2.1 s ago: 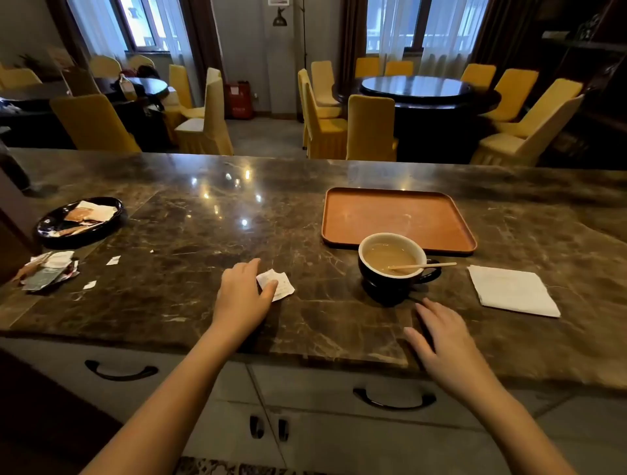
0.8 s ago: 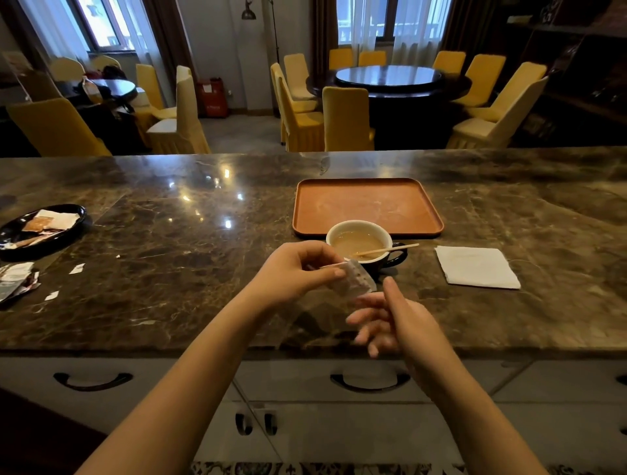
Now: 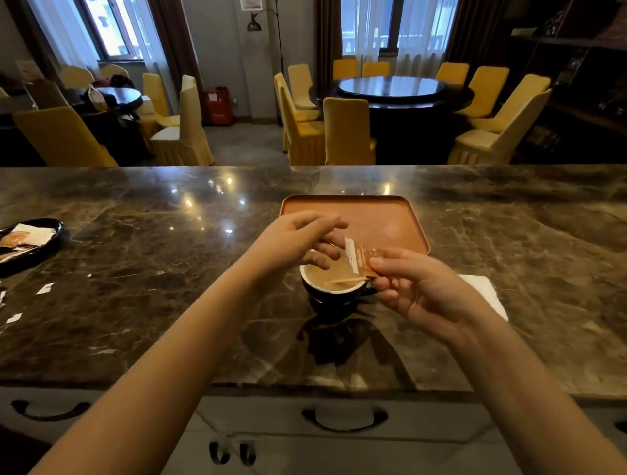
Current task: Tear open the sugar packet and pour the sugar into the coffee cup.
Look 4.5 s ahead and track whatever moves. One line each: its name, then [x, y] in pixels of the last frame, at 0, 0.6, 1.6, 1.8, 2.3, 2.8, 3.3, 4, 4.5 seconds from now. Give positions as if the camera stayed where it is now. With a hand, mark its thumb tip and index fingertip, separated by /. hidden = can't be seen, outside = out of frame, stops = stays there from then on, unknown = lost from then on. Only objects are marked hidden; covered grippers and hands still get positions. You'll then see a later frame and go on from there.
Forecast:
orange and white sugar packet: [363, 259] [347, 226] [343, 234] [344, 234] [344, 232] stops
left hand: [340, 219]/[351, 224] [339, 226]/[342, 223] [338, 234]/[336, 241] stops
right hand: [365, 269]/[354, 257] [350, 229]/[347, 213] [347, 234]/[345, 234] [345, 235]/[345, 234] [347, 233]/[346, 232] [347, 229]/[346, 227] stops

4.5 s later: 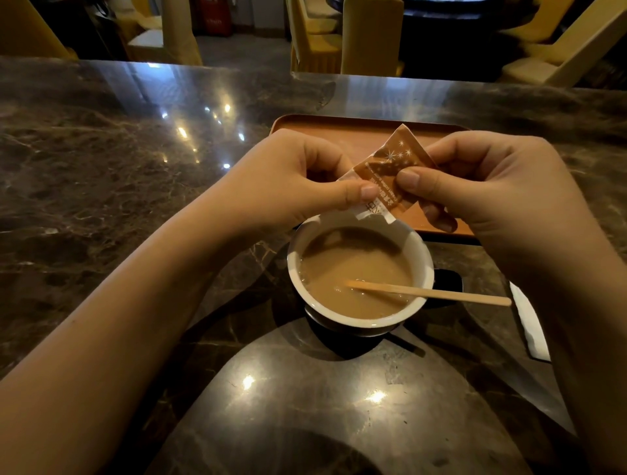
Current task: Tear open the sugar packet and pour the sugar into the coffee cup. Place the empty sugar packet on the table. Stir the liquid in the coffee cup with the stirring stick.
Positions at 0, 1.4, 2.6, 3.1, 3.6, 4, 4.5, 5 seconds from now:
orange and white sugar packet: [386, 175] [384, 150] [407, 136] [179, 208] [181, 280] [173, 272] [153, 280] [153, 280]
wooden stirring stick: [428, 293] [428, 293] [428, 293] [428, 293] [416, 277] [407, 267] [437, 244] [459, 271]
left hand: [383, 193]/[368, 202] [373, 130]/[379, 117] [394, 139]/[401, 123] [173, 204]/[187, 210] [173, 275]/[172, 251] [155, 262]/[137, 232] [290, 359]/[273, 266] [281, 359]/[266, 266]
right hand: [397, 173]/[395, 170] [412, 135]/[402, 116] [433, 129]/[418, 129] [558, 196]/[472, 229] [463, 280]/[443, 261] [436, 238]/[414, 252] [473, 212]/[441, 226] [484, 241]/[456, 257]

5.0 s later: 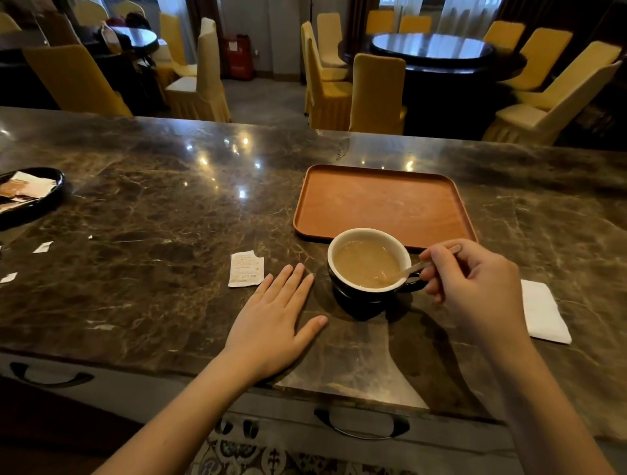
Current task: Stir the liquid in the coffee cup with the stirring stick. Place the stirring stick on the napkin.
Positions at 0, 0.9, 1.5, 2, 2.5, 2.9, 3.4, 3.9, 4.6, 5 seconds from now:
wooden stirring stick: [423, 264] [415, 247] [409, 264] [402, 253] [413, 258] [419, 243] [418, 239] [423, 243] [553, 286] [543, 315]
right hand: [431, 246]/[417, 254] [427, 227]/[414, 235] [415, 244]/[402, 253] [411, 241]/[398, 244] [423, 242]/[409, 244] [441, 232]/[424, 230] [438, 233]/[421, 228] [441, 238]/[425, 226] [587, 291]/[574, 278] [550, 331]/[553, 314]

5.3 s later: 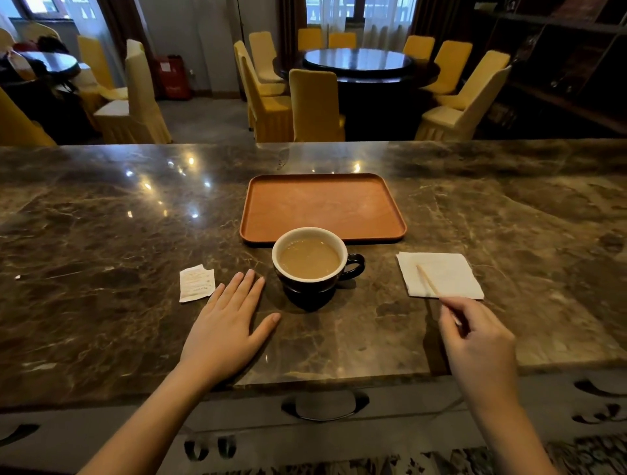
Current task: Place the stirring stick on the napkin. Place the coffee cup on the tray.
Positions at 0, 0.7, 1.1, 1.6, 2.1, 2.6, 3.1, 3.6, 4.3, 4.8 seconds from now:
wooden stirring stick: [436, 292] [434, 304] hidden hidden hidden hidden hidden [439, 311] stops
black coffee cup with white interior: [310, 262] [310, 262] [310, 262] [310, 262] [310, 262] [310, 263] [312, 260] [326, 208] [318, 184] [317, 182]
left hand: [277, 312]/[262, 268] [276, 313]/[261, 267] [275, 312]/[261, 267] [278, 316]/[263, 267] [282, 290]/[269, 256] [281, 290]/[270, 257] [283, 291]/[269, 257] [280, 293]/[270, 257] [284, 291]/[268, 266] [283, 295]/[266, 269]
right hand: [442, 312]/[439, 300] [431, 324]/[434, 307] [376, 260]/[377, 237] [348, 253]/[343, 257] [348, 255]/[346, 267] [353, 265]/[343, 260] [357, 259]/[346, 253] [367, 218]/[358, 208] [353, 189]/[346, 184] [348, 186]/[342, 182]

